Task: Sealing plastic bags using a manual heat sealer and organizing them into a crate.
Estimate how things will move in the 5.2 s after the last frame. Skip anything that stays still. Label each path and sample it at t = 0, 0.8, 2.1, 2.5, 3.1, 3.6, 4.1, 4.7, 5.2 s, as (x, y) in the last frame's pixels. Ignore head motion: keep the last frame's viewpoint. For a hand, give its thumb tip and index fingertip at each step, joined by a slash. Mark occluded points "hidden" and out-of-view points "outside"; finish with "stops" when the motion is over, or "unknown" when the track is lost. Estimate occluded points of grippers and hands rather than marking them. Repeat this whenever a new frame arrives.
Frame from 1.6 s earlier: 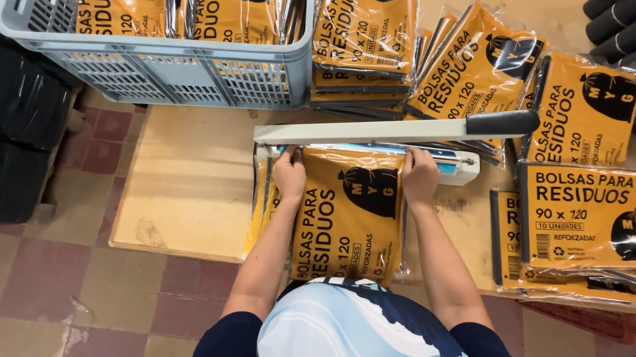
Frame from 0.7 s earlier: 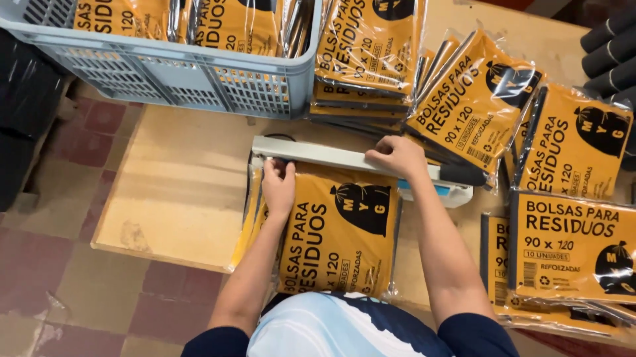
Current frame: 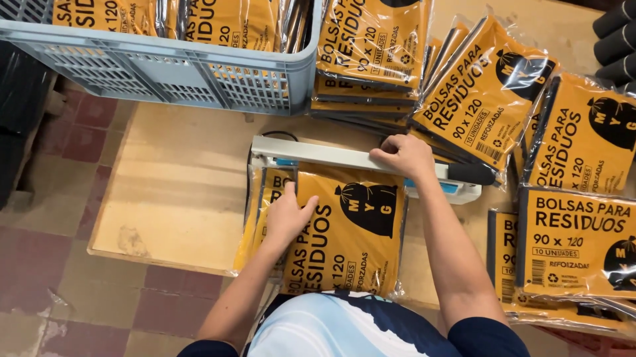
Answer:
heat sealer lever arm with black handle: (372, 161) (391, 157) (405, 156) stops
orange pack of trash bags: (344, 232) (347, 235) outside (578, 129) (583, 143) stops
orange pack of trash bags: (103, 16) (103, 16) (103, 16) (103, 16) (103, 16) outside outside outside (311, 217)
left hand: (318, 198)/(297, 189) (319, 200)/(302, 191) (432, 267)/(432, 250) (365, 261)/(357, 245) (204, 29)/(196, 29) (166, 4)/outside (156, 3)/(148, 2) outside (354, 252)/(334, 202)
right hand: (368, 153)/(382, 155) (381, 143)/(391, 135) outside (554, 149)/(570, 144) (417, 250)/(408, 251) (335, 237)/(330, 236) (336, 232)/(332, 237) (311, 197)/(299, 179) (363, 180)/(373, 156)

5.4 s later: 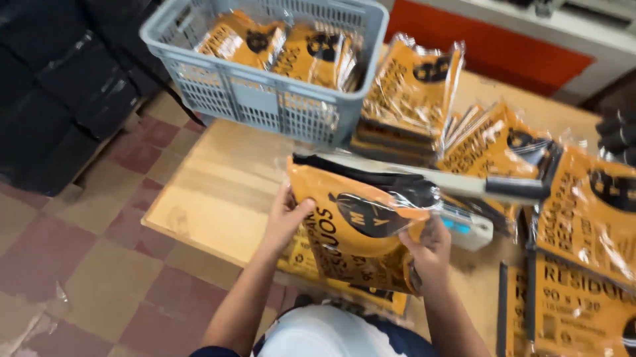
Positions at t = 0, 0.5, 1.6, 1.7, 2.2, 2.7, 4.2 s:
heat sealer lever arm with black handle: (427, 177) (427, 177) (427, 177) (427, 177) (427, 177) (427, 177) (398, 189)
orange pack of trash bags: (360, 223) (357, 257) (355, 254) (356, 255) (358, 252) stops
left hand: (317, 202)/(309, 179) (332, 204)/(337, 202) (329, 199)/(327, 201) (328, 202)/(327, 202) (325, 187)/(324, 185) (326, 182)/(330, 176) (344, 209)/(327, 208)
right hand: (396, 232)/(410, 222) (414, 227)/(408, 234) (416, 226)/(414, 224) (417, 226)/(416, 224) (424, 214)/(429, 214) (426, 205)/(423, 203) (399, 184)/(402, 186)

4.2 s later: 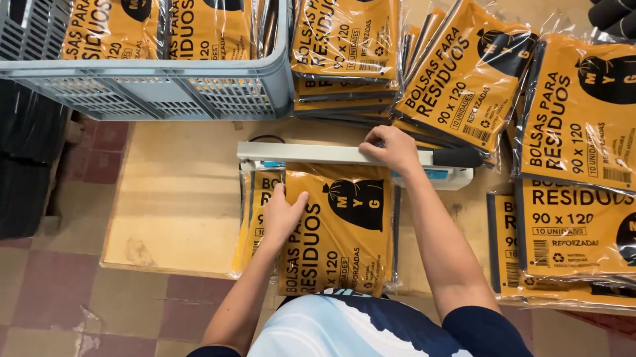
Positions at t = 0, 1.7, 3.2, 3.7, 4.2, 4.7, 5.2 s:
heat sealer lever arm with black handle: (360, 155) (374, 144) stops
orange pack of trash bags: (336, 230) outside (450, 79) stops
orange pack of trash bags: (111, 30) (111, 30) (111, 30) (102, 28) outside (240, 25) (320, 234)
left hand: (307, 194)/(290, 193) (313, 264)/(300, 248) (162, 33)/(159, 35) (164, 30)/(144, 18) outside (275, 139)/(271, 139) (274, 209)/(270, 193)
right hand: (361, 147)/(366, 146) outside (491, 227)/(499, 227) unknown

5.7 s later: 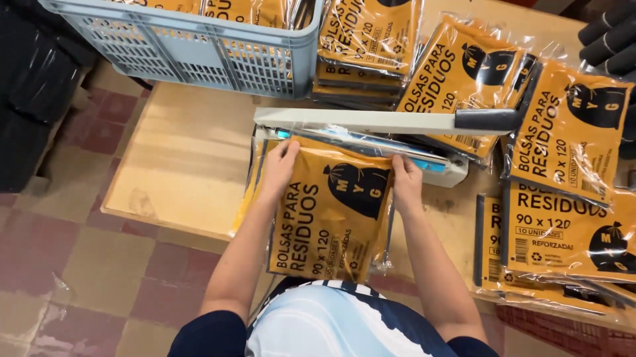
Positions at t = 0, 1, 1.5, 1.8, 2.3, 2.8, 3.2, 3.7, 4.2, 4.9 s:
heat sealer lever arm with black handle: (390, 121) (390, 121) (390, 121) (390, 121) (390, 121) (390, 121) (390, 121) (390, 121) (363, 134) (364, 136)
orange pack of trash bags: (330, 210) (339, 209) (335, 211) (336, 211) (335, 208) (332, 204) (333, 203) (330, 199) (332, 203) (333, 197)
left hand: (299, 145)/(303, 149) (371, 239)/(387, 213) (309, 153)/(308, 149) (310, 142)/(304, 141) (299, 147)/(298, 143) (298, 143)/(310, 138) (298, 140)/(295, 142) (299, 138)/(294, 141) (295, 139)/(292, 142) (322, 165)/(301, 171)
right hand: (393, 156)/(387, 154) (397, 155)/(405, 151) (395, 155)/(396, 151) (398, 156)/(401, 153) (401, 158)/(404, 156) (399, 150)/(395, 148) (400, 150)/(395, 147) (390, 139)/(388, 142) (364, 124)/(369, 128) (362, 128)/(372, 132)

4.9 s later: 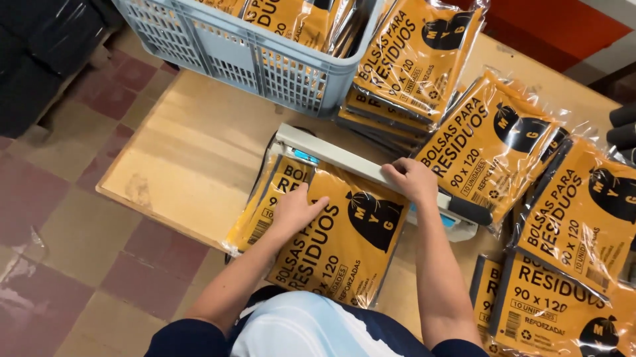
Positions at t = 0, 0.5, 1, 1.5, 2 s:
heat sealer lever arm with black handle: (383, 175) (381, 174) (387, 175) (407, 167) (407, 167)
orange pack of trash bags: (340, 236) (339, 236) (337, 245) (345, 238) (417, 278)
left hand: (333, 196)/(310, 194) (328, 205)/(306, 194) (328, 218)/(308, 204) (331, 229)/(325, 216) (373, 274)/(375, 249)
right hand: (382, 166)/(390, 170) (381, 167)/(390, 171) (386, 166)/(394, 169) (392, 235)/(421, 223) (440, 315)/(458, 296)

